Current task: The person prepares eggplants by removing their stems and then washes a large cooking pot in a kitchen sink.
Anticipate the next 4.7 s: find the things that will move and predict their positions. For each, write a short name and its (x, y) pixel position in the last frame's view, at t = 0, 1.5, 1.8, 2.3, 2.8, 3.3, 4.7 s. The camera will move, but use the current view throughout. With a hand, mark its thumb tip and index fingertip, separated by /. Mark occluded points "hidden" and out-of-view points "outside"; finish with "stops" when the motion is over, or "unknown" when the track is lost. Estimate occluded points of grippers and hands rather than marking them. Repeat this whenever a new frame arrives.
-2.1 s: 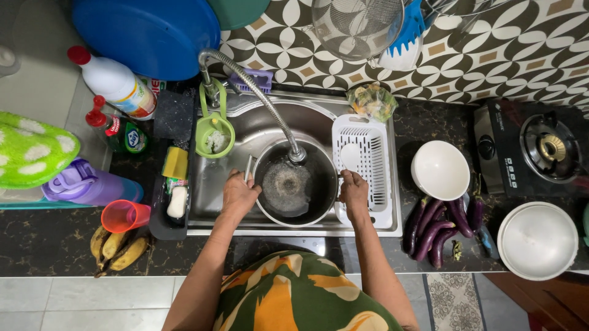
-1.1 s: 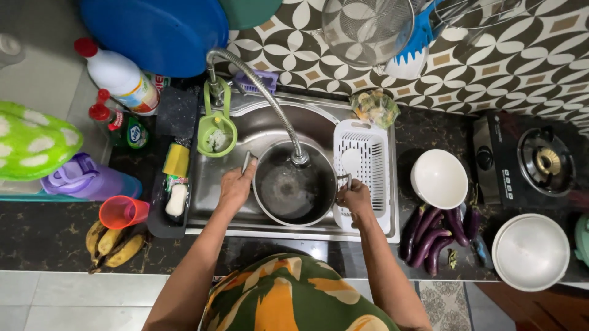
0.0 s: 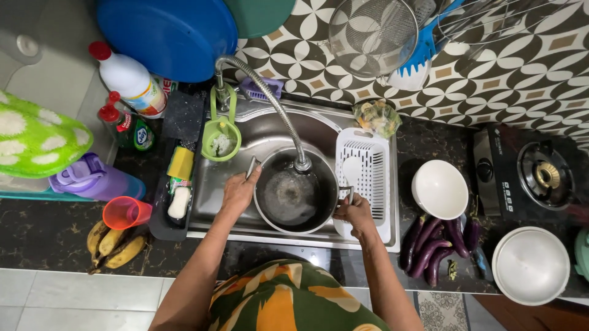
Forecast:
large metal cooking pot: (296, 190) (301, 192) (301, 193) (301, 192) (303, 191) (302, 217) outside
left hand: (258, 168)/(257, 187) (251, 105)/(256, 102) (250, 105)/(256, 101) (244, 85)/(248, 73) (264, 147)/(262, 164) (252, 167)/(251, 181) outside
right hand: (338, 212)/(342, 205) (340, 227)/(351, 220) (341, 227)/(350, 220) (343, 227)/(350, 218) (362, 207)/(350, 205) (356, 220)/(357, 211) outside

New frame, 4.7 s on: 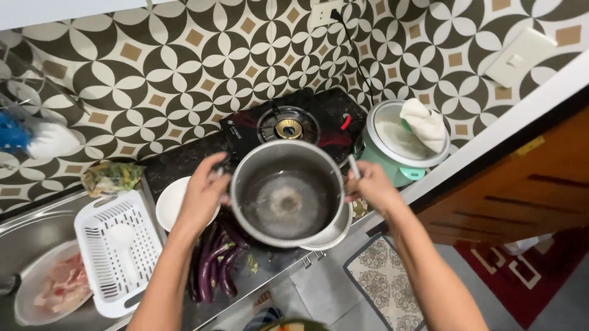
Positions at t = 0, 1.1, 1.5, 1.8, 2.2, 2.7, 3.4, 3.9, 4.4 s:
large metal cooking pot: (287, 194) (292, 102) stops
left hand: (224, 176)/(223, 157) (248, 87)/(242, 81) (247, 173)/(243, 162) (159, 316)/(150, 304) outside outside (97, 316)/(97, 307) (177, 281)/(159, 253) (108, 295)/(108, 282)
right hand: (344, 188)/(346, 179) (333, 83)/(334, 78) (318, 129)/(318, 129) (228, 264)/(224, 260) (139, 298)/(140, 296) (175, 244)/(173, 244) (173, 215)/(182, 217) (201, 267)/(212, 266) (166, 279)/(178, 276)

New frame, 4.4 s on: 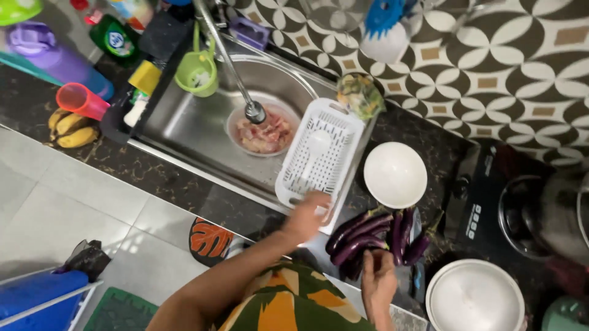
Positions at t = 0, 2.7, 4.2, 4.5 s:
white plastic rice paddle: (318, 145) outside hidden hidden
teal dish rack drawer: (28, 68) outside hidden hidden
left hand: (321, 212)/(327, 202) outside unknown
right hand: (369, 254)/(372, 256) outside (327, 227)/(357, 248) (328, 237)/(372, 239)

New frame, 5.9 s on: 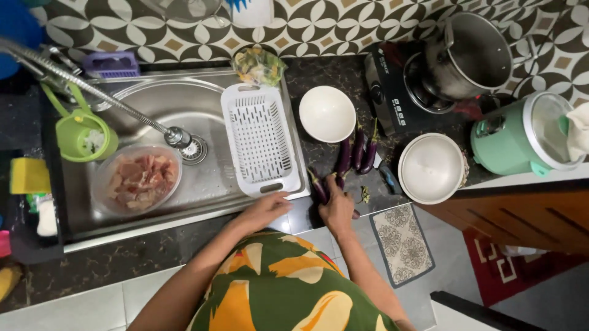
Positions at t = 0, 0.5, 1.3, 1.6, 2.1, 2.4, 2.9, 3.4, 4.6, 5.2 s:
bunch of purple eggplants: (327, 188) (310, 190) (265, 146) (266, 144) (257, 146) (264, 144) stops
purple eggplant: (344, 157) (344, 157) (344, 157) (344, 157) (344, 157) (344, 157) (350, 157) (333, 172) (327, 187) (326, 194)
left hand: (290, 206)/(289, 194) (314, 191)/(298, 188) (255, 148)/(249, 137) (247, 162)/(228, 138) (247, 165)/(229, 147) (247, 161)/(227, 142) (299, 166)/(304, 155) (337, 178)/(336, 166) (337, 175)/(346, 170) (342, 184)/(345, 174)
right hand: (326, 204)/(327, 176) (304, 206)/(315, 177) (267, 153)/(267, 131) (282, 158)/(279, 151) (257, 123)/(253, 121) (316, 133)/(317, 127) (348, 165)/(348, 173) (355, 174)/(350, 172) (351, 179)/(348, 175) (354, 181)/(351, 174)

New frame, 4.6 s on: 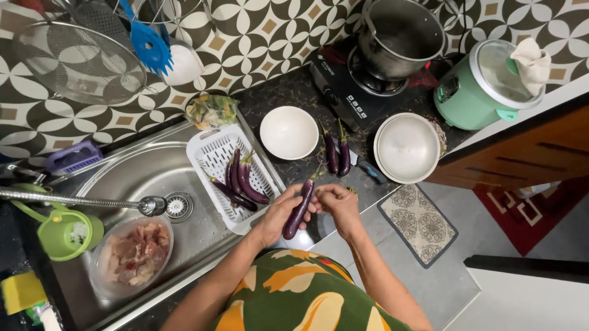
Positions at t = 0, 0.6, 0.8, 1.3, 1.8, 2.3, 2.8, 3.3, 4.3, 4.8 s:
purple eggplant: (298, 210) (298, 217) (303, 208) (295, 216) (297, 213) (302, 208) (293, 218) (272, 215) (262, 183) (262, 183)
purple eggplant: (331, 154) (331, 154) (331, 154) (331, 154) (331, 154) (331, 154) (331, 154) (331, 154) (326, 170) (326, 188)
left hand: (302, 196)/(311, 188) (308, 204)/(311, 192) (311, 211)/(309, 191) (301, 200)/(306, 190) (298, 203)/(306, 193) (299, 203)/(308, 194) (297, 198)/(309, 198) (271, 184)/(278, 185) (298, 195)/(300, 187) (332, 187)/(321, 176)
right hand: (319, 194)/(316, 191) (320, 196)/(316, 190) (317, 200)/(314, 193) (311, 192)/(307, 188) (313, 195)/(310, 194) (315, 199)/(312, 198) (310, 194)/(307, 194) (316, 196)/(315, 196) (323, 182)/(327, 179) (327, 208)/(333, 193)

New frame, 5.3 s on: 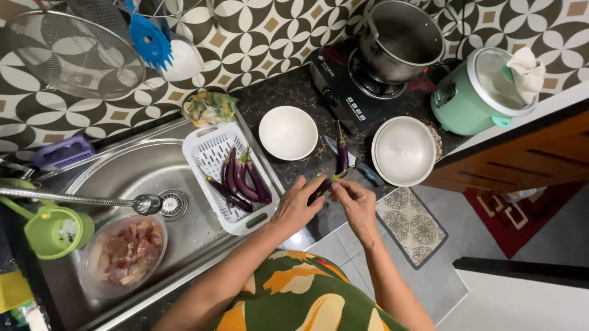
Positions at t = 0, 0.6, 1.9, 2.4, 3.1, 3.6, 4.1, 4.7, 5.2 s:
purple eggplant: (319, 190) (311, 195) (315, 213) (315, 216) (312, 220) (280, 206) (262, 179) (261, 185) (261, 185)
purple eggplant: (342, 158) (342, 158) (342, 158) (342, 158) (342, 158) (342, 158) (340, 161) (304, 195) (301, 200)
left hand: (322, 196)/(323, 174) (314, 200)/(315, 176) (320, 213)/(317, 183) (317, 206)/(316, 182) (319, 210)/(319, 183) (282, 194)/(281, 180) (279, 192)/(271, 177) (308, 202)/(300, 179) (304, 209)/(303, 185)
right hand: (334, 184)/(333, 180) (324, 188)/(321, 188) (328, 191)/(324, 192) (329, 193)/(328, 186) (320, 196)/(319, 195) (333, 193)/(331, 186) (340, 172)/(347, 173) (316, 192)/(319, 186) (313, 192)/(312, 193)

